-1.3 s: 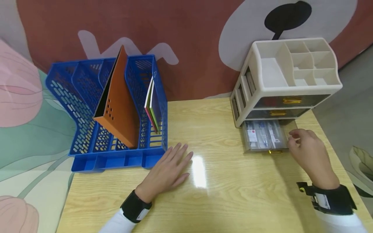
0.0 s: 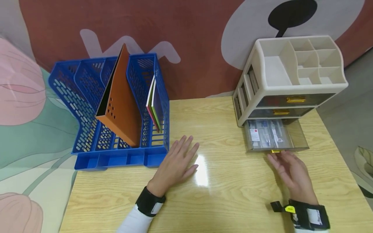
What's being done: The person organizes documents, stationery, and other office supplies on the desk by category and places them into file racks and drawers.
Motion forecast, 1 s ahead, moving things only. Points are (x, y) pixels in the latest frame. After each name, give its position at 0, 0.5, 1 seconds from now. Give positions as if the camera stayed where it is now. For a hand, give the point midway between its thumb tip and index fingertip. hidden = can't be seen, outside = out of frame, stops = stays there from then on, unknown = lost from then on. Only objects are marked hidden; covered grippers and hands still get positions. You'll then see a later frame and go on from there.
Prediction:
translucent gray drawer with gold handle: (276, 137) (276, 134) (273, 129)
right hand: (283, 150) (283, 143) (279, 134)

